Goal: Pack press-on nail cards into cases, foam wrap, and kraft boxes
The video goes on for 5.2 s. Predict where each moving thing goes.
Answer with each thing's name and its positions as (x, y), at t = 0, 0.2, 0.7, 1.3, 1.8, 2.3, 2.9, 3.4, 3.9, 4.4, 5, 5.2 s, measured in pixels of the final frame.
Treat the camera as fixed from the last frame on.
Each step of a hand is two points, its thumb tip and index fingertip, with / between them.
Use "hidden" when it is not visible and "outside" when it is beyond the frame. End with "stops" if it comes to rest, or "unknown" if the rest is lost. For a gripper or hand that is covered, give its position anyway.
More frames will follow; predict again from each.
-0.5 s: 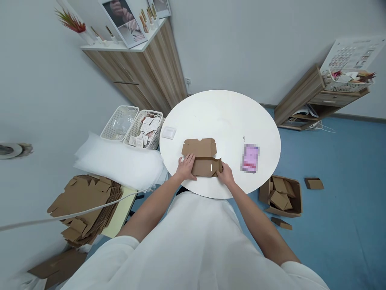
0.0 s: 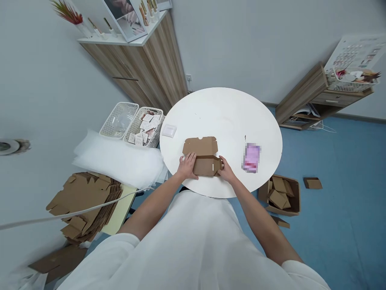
kraft cardboard mailer box: (202, 158) (203, 158) (203, 157) (205, 155) (211, 151) (214, 147) stops
white foam-wrapped nail case: (169, 130) (169, 130) (169, 130) (169, 130) (169, 130) (169, 130) (169, 131) (175, 136) (192, 145) (211, 158) stops
left hand: (199, 179)/(197, 155) (199, 179)/(198, 155) (201, 180)/(198, 155) (192, 171)/(190, 165) (198, 166)/(197, 160) (197, 165)/(193, 158) (165, 133)/(163, 129) (168, 137)/(169, 132) (184, 147)/(184, 140) (206, 165)/(207, 155) (198, 161)/(199, 153) (197, 161)/(201, 156)
right hand: (220, 171)/(220, 157) (216, 171)/(215, 158) (213, 167)/(215, 164) (217, 168)/(218, 167) (222, 167)/(223, 163) (225, 165)/(231, 161) (175, 135)/(179, 133) (175, 137)/(178, 136) (192, 148)/(196, 146) (216, 164)/(216, 160) (225, 163)/(224, 159) (225, 165)/(224, 160)

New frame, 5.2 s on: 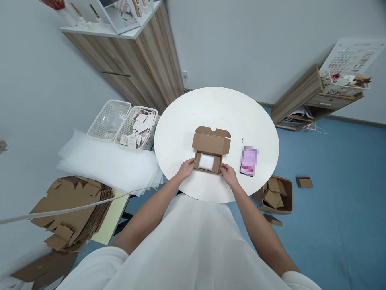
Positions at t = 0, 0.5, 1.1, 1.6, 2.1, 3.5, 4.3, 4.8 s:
kraft cardboard mailer box: (210, 151) (209, 149) (208, 149) (206, 159) (205, 161) (209, 162) (207, 156) (206, 155)
left hand: (194, 165)/(198, 159) (189, 143)/(190, 144) (195, 145)/(198, 141) (189, 158)/(194, 147) (186, 158)/(193, 153) (196, 159)/(197, 155) (197, 158)/(195, 146) (191, 153)/(195, 149)
right hand: (222, 168)/(221, 164) (230, 150)/(231, 148) (223, 155)/(222, 145) (221, 167)/(222, 153) (228, 165)/(225, 159) (223, 160)/(222, 159) (224, 154)/(221, 153) (224, 152)/(221, 154)

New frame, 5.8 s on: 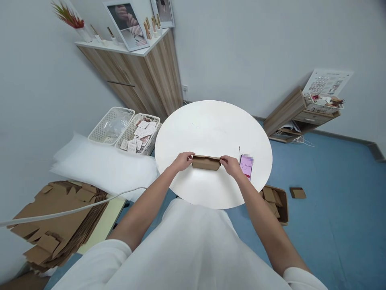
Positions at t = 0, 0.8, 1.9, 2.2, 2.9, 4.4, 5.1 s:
kraft cardboard mailer box: (206, 163) (206, 162) (205, 177) (212, 177) (326, 218) hidden hidden
left hand: (192, 161)/(196, 156) (193, 164)/(194, 159) (197, 181)/(194, 172) (203, 180)/(200, 172) (316, 217)/(310, 201) (147, 173)/(145, 169) (141, 139)/(139, 138)
right hand: (222, 161)/(219, 160) (219, 169)/(219, 163) (216, 185)/(220, 180) (221, 186)/(226, 182) (323, 232)/(338, 236) (164, 165)/(164, 164) (146, 137)/(144, 134)

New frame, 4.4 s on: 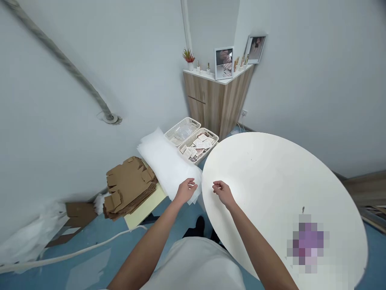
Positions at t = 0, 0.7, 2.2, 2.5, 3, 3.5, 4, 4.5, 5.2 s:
card of purple press-on nails: hidden hidden (196, 146) (190, 142) (194, 139) (227, 181) (260, 229) (255, 219) (250, 220)
left hand: (197, 185)/(195, 180) (198, 150)/(196, 148) (191, 146)/(195, 144) (186, 142)/(189, 141) (191, 139)/(193, 138) (227, 176)/(227, 176) (257, 226)/(256, 217) (251, 214)/(249, 214) (245, 211)/(247, 205)
right hand: (214, 186)/(214, 184) (204, 150)/(202, 147) (205, 150)/(204, 144) (199, 147)/(198, 148) (203, 142)/(203, 141) (233, 188)/(233, 190) (266, 232)/(262, 223) (250, 227)/(263, 216) (250, 233)/(261, 216)

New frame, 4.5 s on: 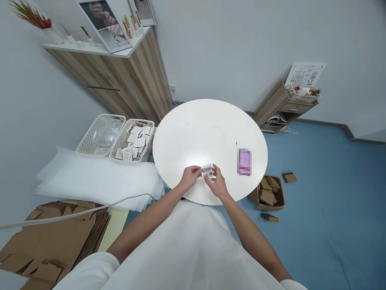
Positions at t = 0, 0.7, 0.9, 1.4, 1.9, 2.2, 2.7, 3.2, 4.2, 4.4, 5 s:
card of purple press-on nails: (207, 171) (205, 174) (207, 174) (206, 171) (187, 162) (172, 153) (165, 144) stops
left hand: (203, 170)/(204, 171) (199, 171)/(201, 165) (201, 176)/(202, 164) (201, 180)/(202, 163) (182, 170)/(184, 157) (168, 159)/(170, 149) (160, 150)/(162, 143) (161, 150)/(162, 142) (157, 155)/(156, 147) (152, 163)/(152, 156) (96, 164)/(94, 159)
right hand: (207, 179)/(213, 165) (210, 183)/(212, 166) (211, 182)/(213, 166) (212, 180)/(212, 165) (193, 170)/(194, 157) (178, 160)/(180, 150) (169, 150)/(171, 142) (169, 150)/(171, 142) (172, 155)/(175, 147) (176, 159)/(176, 153) (134, 153)/(131, 150)

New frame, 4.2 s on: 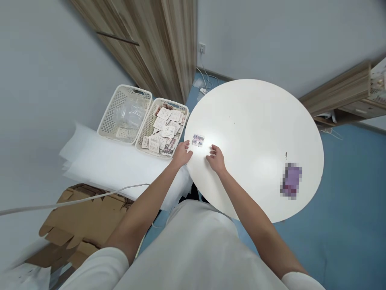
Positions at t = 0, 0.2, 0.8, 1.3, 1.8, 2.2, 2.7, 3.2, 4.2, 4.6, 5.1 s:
clear plastic case: hidden hidden hidden (134, 127) (125, 124) (122, 131) (191, 169) (267, 203) (261, 197) (267, 202) (268, 203)
left hand: (190, 152)/(189, 141) (186, 164)/(185, 154) (125, 158)/(121, 150) (137, 135)/(132, 125) (118, 126)/(118, 119) (111, 133)/(110, 126) (184, 167)/(183, 154) (261, 219)/(260, 187) (255, 212)/(259, 185) (263, 218)/(263, 189) (268, 219)/(264, 191)
right hand: (208, 157)/(212, 146) (214, 165)/(214, 155) (167, 151)/(163, 145) (143, 133)/(131, 120) (130, 128)/(125, 113) (127, 133)/(133, 115) (198, 178)/(203, 158) (276, 212)/(274, 197) (263, 214)/(267, 202) (271, 218)/(273, 206) (271, 216)/(275, 206)

